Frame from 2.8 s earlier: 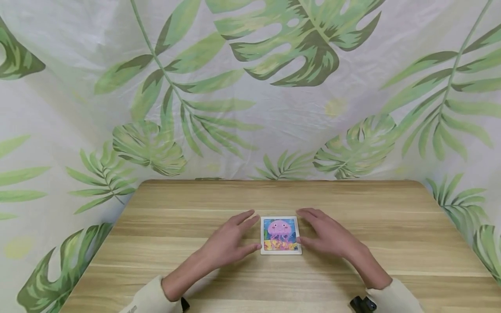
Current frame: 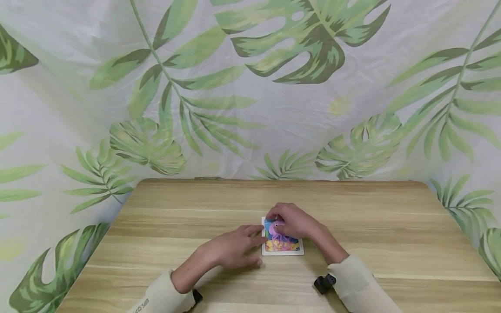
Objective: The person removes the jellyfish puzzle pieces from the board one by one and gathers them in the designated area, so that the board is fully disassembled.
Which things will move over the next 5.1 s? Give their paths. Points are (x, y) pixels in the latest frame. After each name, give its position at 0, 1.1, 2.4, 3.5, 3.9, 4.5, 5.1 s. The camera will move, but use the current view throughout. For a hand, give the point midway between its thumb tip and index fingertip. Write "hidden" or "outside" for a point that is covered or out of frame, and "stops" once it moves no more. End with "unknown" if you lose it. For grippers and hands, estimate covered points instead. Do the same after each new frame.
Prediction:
light blue and pink corner puzzle piece: (270, 223) (270, 224) (269, 223) (294, 224) (306, 226) (312, 225) (309, 222)
right hand: (262, 222) (262, 222) (262, 218) (285, 218) (295, 220) (302, 219) (300, 216)

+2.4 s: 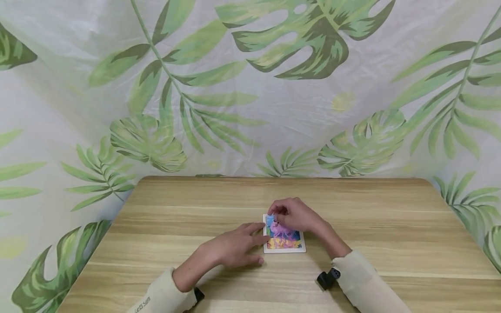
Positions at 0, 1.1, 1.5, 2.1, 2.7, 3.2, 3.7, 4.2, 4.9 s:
light blue and pink corner puzzle piece: (271, 221) (295, 222) (308, 224) (314, 223) (311, 220) (312, 220) hidden hidden hidden
right hand: (263, 216) (287, 216) (297, 218) (304, 217) (302, 214) (302, 216) (293, 216) (280, 219) (273, 222)

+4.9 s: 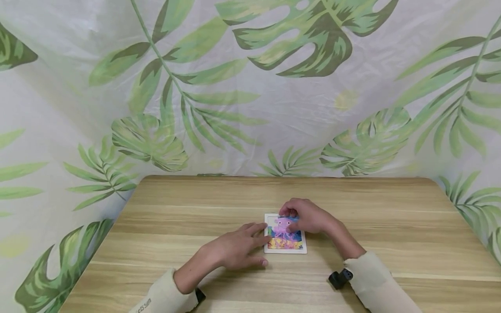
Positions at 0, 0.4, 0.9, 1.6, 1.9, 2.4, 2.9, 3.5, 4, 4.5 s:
pink puzzle piece with jellyfish eyes: (284, 223) (284, 223) (284, 222) (284, 223) (284, 222) (283, 222) (283, 222) (294, 218) (318, 217) (331, 218)
right hand: (274, 222) (274, 221) (274, 222) (275, 223) (275, 222) (275, 223) (277, 218) (286, 213) (310, 212) (320, 214)

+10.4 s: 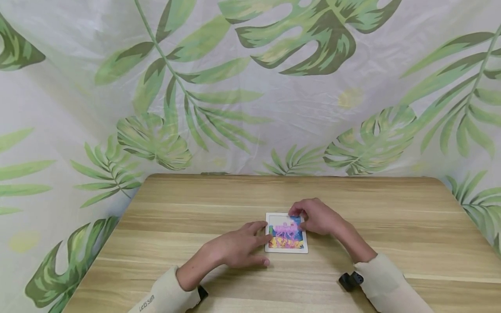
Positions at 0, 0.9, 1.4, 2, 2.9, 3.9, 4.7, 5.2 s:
blue and pink corner puzzle piece: (296, 221) (297, 218) (297, 219) (310, 219) (349, 221) stops
right hand: (285, 221) (287, 214) (287, 216) (301, 213) (337, 214) stops

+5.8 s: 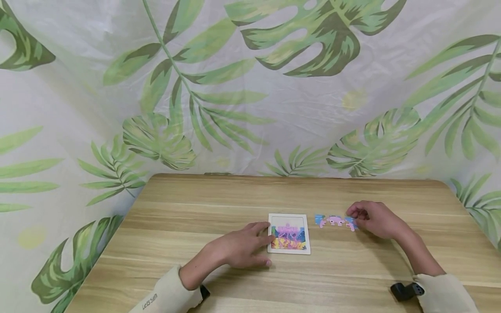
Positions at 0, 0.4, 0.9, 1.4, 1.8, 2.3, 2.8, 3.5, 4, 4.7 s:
right hand: (340, 219) (340, 218) (324, 217) (302, 221) (286, 223) (267, 229) (265, 231) (266, 230) (264, 227) (268, 228)

